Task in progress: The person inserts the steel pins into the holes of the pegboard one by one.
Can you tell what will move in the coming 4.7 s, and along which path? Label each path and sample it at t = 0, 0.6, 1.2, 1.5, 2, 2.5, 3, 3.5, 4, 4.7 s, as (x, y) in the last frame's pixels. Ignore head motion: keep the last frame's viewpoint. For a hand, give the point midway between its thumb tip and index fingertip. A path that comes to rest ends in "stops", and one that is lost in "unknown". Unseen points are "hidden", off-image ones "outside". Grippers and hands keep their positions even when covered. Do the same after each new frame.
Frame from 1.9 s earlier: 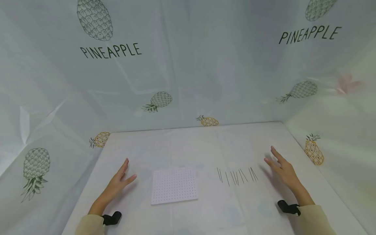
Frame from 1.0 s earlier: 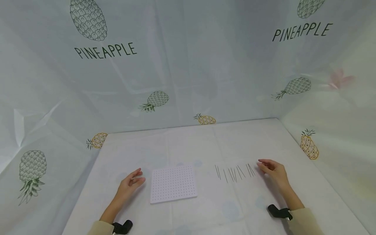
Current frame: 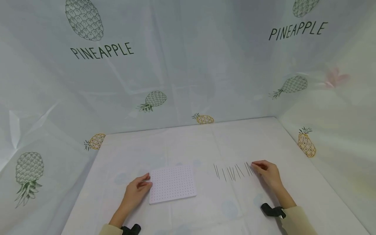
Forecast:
thin steel pin: (250, 169) (250, 169) (250, 168) (251, 168) (250, 168) (249, 167) (250, 167) (251, 166) (248, 159) (237, 157)
right hand: (256, 166) (254, 168) (254, 170) (255, 171) (255, 170) (255, 171) (257, 169) (257, 170) (252, 163) (240, 160)

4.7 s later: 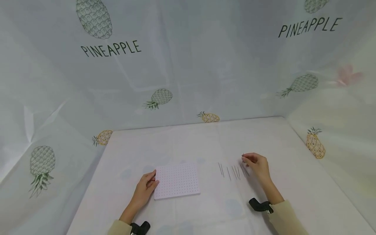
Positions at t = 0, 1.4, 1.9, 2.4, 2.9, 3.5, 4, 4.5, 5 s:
thin steel pin: (243, 156) (200, 160) (178, 167) (167, 169) (163, 172) stops
right hand: (245, 159) (200, 163) (179, 170) (166, 172) (162, 174) (161, 175) (162, 176) (165, 173) (174, 166)

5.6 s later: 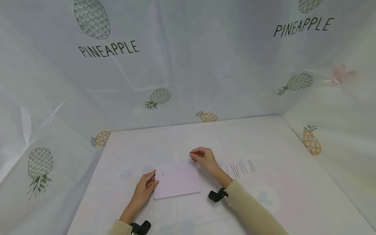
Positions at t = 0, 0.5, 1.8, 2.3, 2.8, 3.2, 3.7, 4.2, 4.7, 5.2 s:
right hand: (191, 156) (210, 152) (249, 154) (257, 160) (258, 164) (258, 165) (257, 167) (257, 168) (259, 165) (260, 164)

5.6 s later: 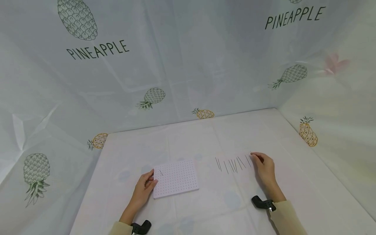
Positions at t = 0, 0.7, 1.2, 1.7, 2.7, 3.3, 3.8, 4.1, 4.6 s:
thin steel pin: (251, 155) (250, 150) (239, 146) (225, 145) (202, 143) (185, 150) (176, 157) (172, 160) (167, 164)
right hand: (255, 156) (253, 152) (241, 148) (227, 148) (203, 146) (186, 152) (176, 160) (172, 163) (166, 168)

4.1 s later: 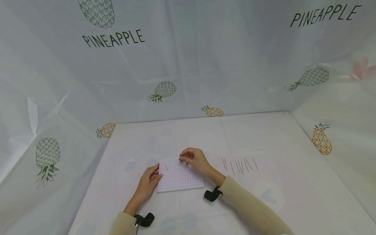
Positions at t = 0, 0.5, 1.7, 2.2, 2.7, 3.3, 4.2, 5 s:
thin steel pin: (180, 157) (174, 160) (168, 165) stops
right hand: (180, 160) (173, 164) (168, 167) (169, 168) (169, 169) (172, 166) (187, 156) (207, 149)

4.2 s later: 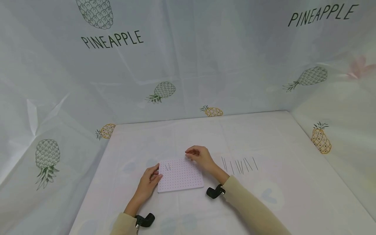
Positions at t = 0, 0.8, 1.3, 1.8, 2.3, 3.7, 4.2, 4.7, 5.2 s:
right hand: (186, 156) (207, 149) (219, 148) (232, 148) (246, 150) (260, 163) stops

